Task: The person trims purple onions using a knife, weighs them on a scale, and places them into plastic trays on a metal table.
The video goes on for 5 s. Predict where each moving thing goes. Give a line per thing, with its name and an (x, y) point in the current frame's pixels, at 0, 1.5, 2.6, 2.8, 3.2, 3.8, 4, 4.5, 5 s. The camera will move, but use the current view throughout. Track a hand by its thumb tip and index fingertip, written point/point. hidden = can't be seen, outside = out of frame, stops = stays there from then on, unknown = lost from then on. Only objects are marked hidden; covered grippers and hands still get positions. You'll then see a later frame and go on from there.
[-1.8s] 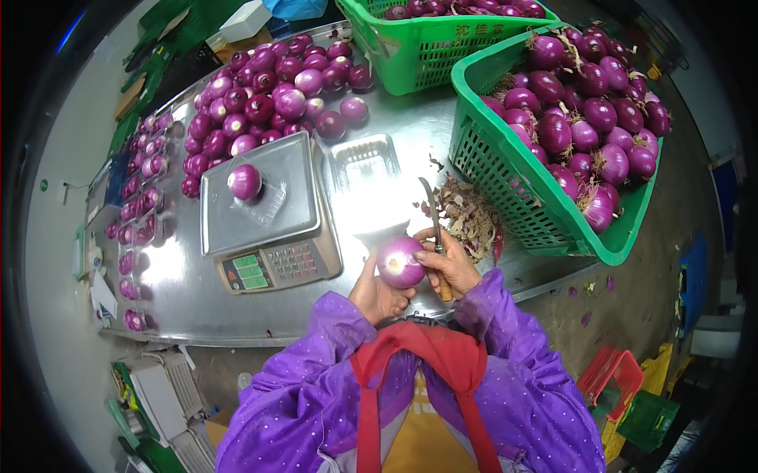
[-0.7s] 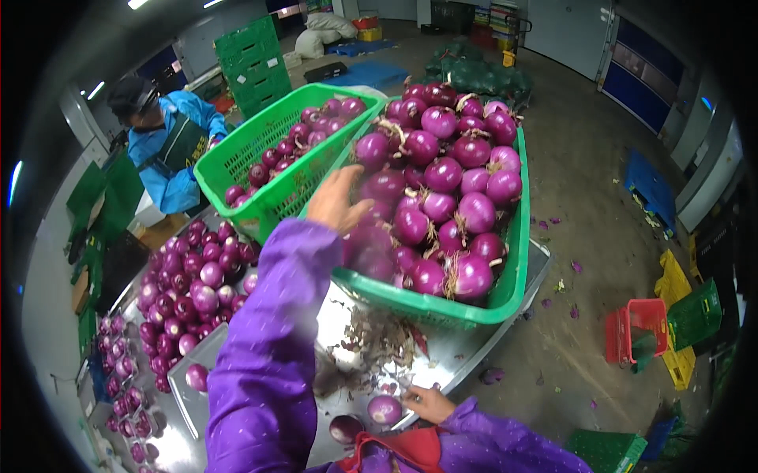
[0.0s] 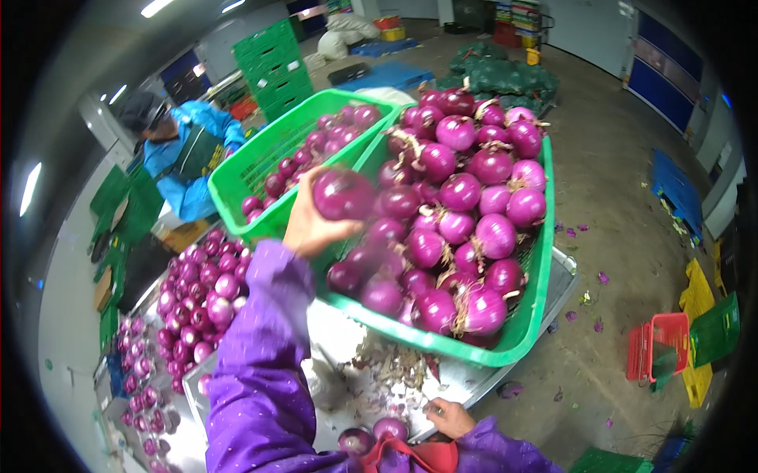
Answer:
knife with wooden handle: (443, 270) (361, 397) (356, 399) (360, 397) (395, 395) (382, 398) (396, 377) (369, 372) (265, 392)
dark purple onion: (342, 195) (340, 414) (339, 412) (335, 416) (330, 419) (331, 415) (351, 409) (221, 390) (232, 391)
left hand: (357, 230)/(326, 171) (303, 397)/(350, 396) (334, 429)/(329, 391) (337, 438)/(323, 394) (329, 447)/(313, 395) (370, 440)/(309, 405) (375, 435)/(321, 400) (237, 404)/(208, 375) (243, 412)/(218, 370)
right hand: (426, 414)/(427, 409) (399, 406)/(396, 390) (380, 410)/(374, 399) (388, 402)/(382, 391) (397, 405)/(397, 394) (376, 406)/(377, 393) (373, 389)/(374, 386) (360, 392)/(363, 392) (261, 408)/(265, 390)

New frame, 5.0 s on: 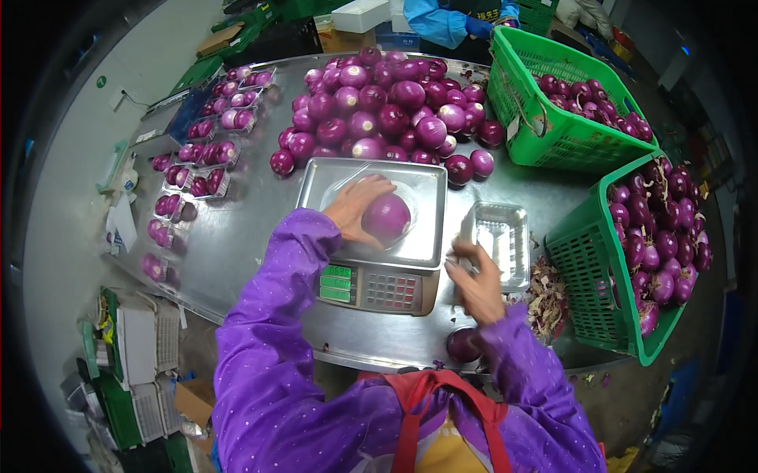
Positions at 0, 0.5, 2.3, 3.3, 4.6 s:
knife with wooden handle: (462, 252) (428, 204) (410, 198) hidden (520, 332)
light purple onion: (383, 193) (380, 192) (338, 192) (185, 221) hidden
dark purple onion: (386, 218) (397, 217) (377, 209) (202, 222) hidden
clear plastic tray: (385, 225) (385, 225) (355, 208) (192, 224) hidden
left hand: (382, 248)/(393, 186) (371, 216)/(388, 179) (340, 197)/(323, 187) (219, 218)/(190, 227) (461, 274)/(460, 269)
right hand: (445, 265)/(454, 248) (399, 213)/(413, 198) (380, 208)/(397, 201) (382, 246)/(386, 241) (522, 337)/(520, 330)

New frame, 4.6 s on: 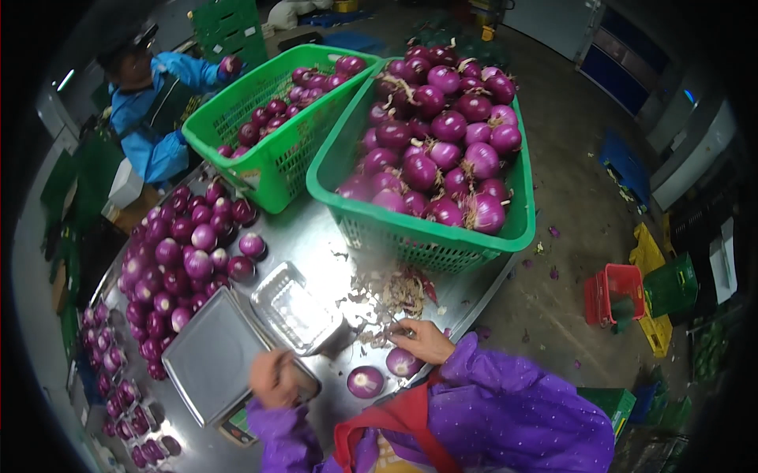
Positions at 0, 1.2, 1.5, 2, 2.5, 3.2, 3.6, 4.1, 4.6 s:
knife with wooden handle: (391, 335) (445, 320) (444, 290) (377, 290) (418, 310) (415, 316) (391, 305) (355, 320) (383, 324)
purple onion: (394, 135) (398, 101) (363, 237) (368, 309) (353, 319) (353, 328) (359, 327) (349, 333) (355, 351)
left hand: (286, 357)/(281, 356) (419, 100)/(390, 89) (375, 240)/(364, 213) (381, 312)/(365, 290) (378, 332)/(343, 299) (385, 337)/(335, 305) (376, 348)/(338, 312) (377, 349)/(333, 312) (332, 349)/(352, 332)
right hand: (394, 338)/(392, 331) (447, 338)/(446, 332) (441, 310)/(439, 302) (406, 303)/(399, 287) (419, 318)/(413, 309) (411, 323)/(407, 316) (384, 316)/(364, 314) (384, 325)/(380, 314) (402, 331)/(394, 321)

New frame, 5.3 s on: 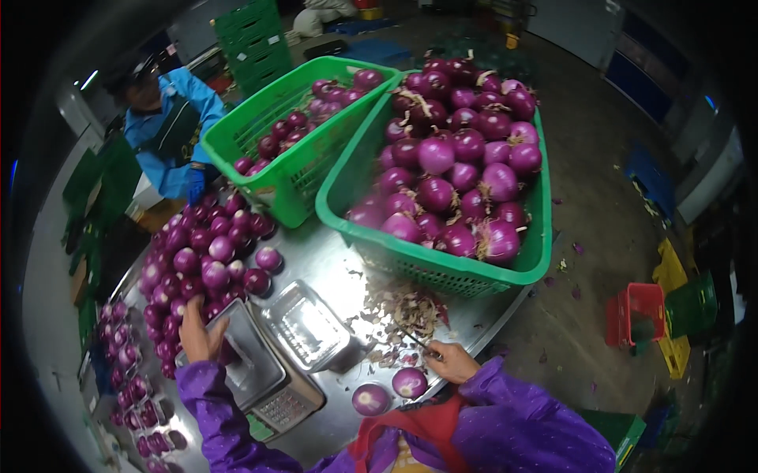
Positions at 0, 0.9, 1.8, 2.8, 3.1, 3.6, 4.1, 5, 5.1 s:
knife with wooden handle: (419, 343) (425, 310) (386, 337) (391, 339) (388, 334) (411, 338) (395, 331) (222, 327) (217, 326)
pale purple onion: (435, 154) (360, 299) (370, 357) (370, 344) (371, 351) (346, 363) (236, 365) (237, 364) (242, 361)
left hand: (230, 324)/(203, 300) (371, 321)/(348, 269) (358, 369)/(369, 332) (371, 357)/(356, 325) (381, 366)/(351, 331) (345, 377)/(331, 342) (248, 362)/(217, 366) (250, 372)/(223, 355) (246, 368)/(223, 352)
right hand: (425, 359)/(424, 354) (430, 328)/(429, 319) (410, 348)/(405, 339) (409, 355)/(408, 344) (405, 352)/(408, 340) (413, 343)/(408, 334) (395, 353)/(395, 351) (229, 341)/(222, 325) (229, 338)/(224, 321)

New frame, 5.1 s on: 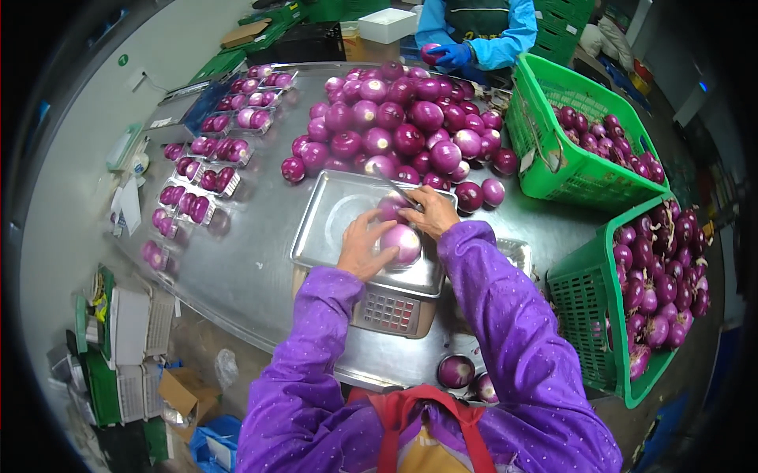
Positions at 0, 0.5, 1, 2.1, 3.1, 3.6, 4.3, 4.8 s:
knife with wooden handle: (400, 192) (431, 220) (293, 273) (552, 350) (510, 371) (504, 385) (524, 391) (557, 327)
purple onion: (393, 208) (385, 211) (245, 278) hidden hidden hidden hidden hidden
pale purple onion: (400, 245) (396, 248) (271, 293) hidden hidden hidden hidden hidden
clear plastic tray: (397, 236) (389, 233) (259, 289) hidden hidden hidden hidden hidden
clear plastic tray: (513, 257) (513, 257) (513, 257) (494, 272) (395, 232) (387, 238) stops
purple onion: (652, 323) (652, 323) (652, 323) (652, 323) (652, 323) (652, 323) (654, 309) (552, 333)
left hand: (394, 252)/(388, 218) (364, 225)/(364, 217) (240, 300)/(237, 293) (480, 319)/(484, 315) (384, 250)/(382, 238) (637, 318)/(640, 290) (653, 332)/(658, 289) (557, 355)/(554, 309)
right hand: (403, 212)/(409, 194) (414, 235)/(412, 227) (296, 294)/(295, 285) (527, 360)/(527, 355) (509, 377)/(510, 369) (496, 396)/(496, 387) (515, 405)/(516, 398) (556, 356)/(565, 341)

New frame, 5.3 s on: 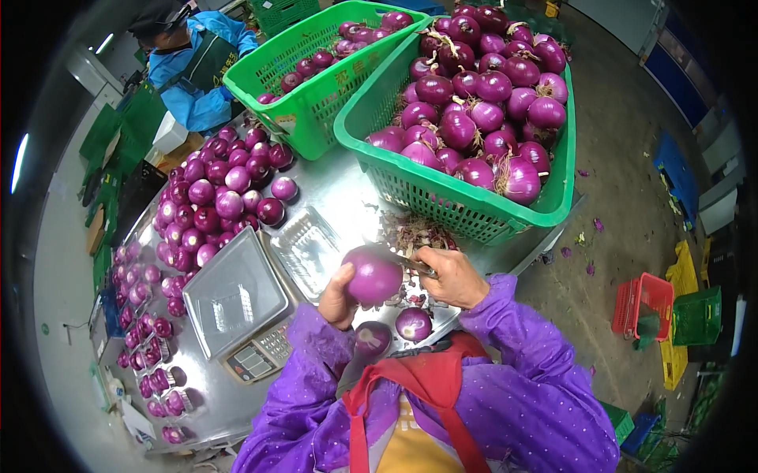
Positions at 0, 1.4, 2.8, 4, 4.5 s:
knife with wooden handle: (403, 261) (399, 276) (416, 304) (462, 304) (387, 255)
purple onion: (372, 276) (376, 282) (216, 311) (224, 305) (224, 305)
purple onion: (546, 112) (546, 112) (546, 112) (429, 160) (377, 258)
left hand: (349, 263)/(370, 250) (383, 297)/(364, 261) (227, 303)/(204, 284) (446, 178)/(430, 123) (401, 279)/(374, 234)
right hand: (426, 273)/(418, 260) (420, 293)/(418, 281) (421, 311)/(420, 303) (457, 306)/(456, 299) (417, 272)/(415, 257)

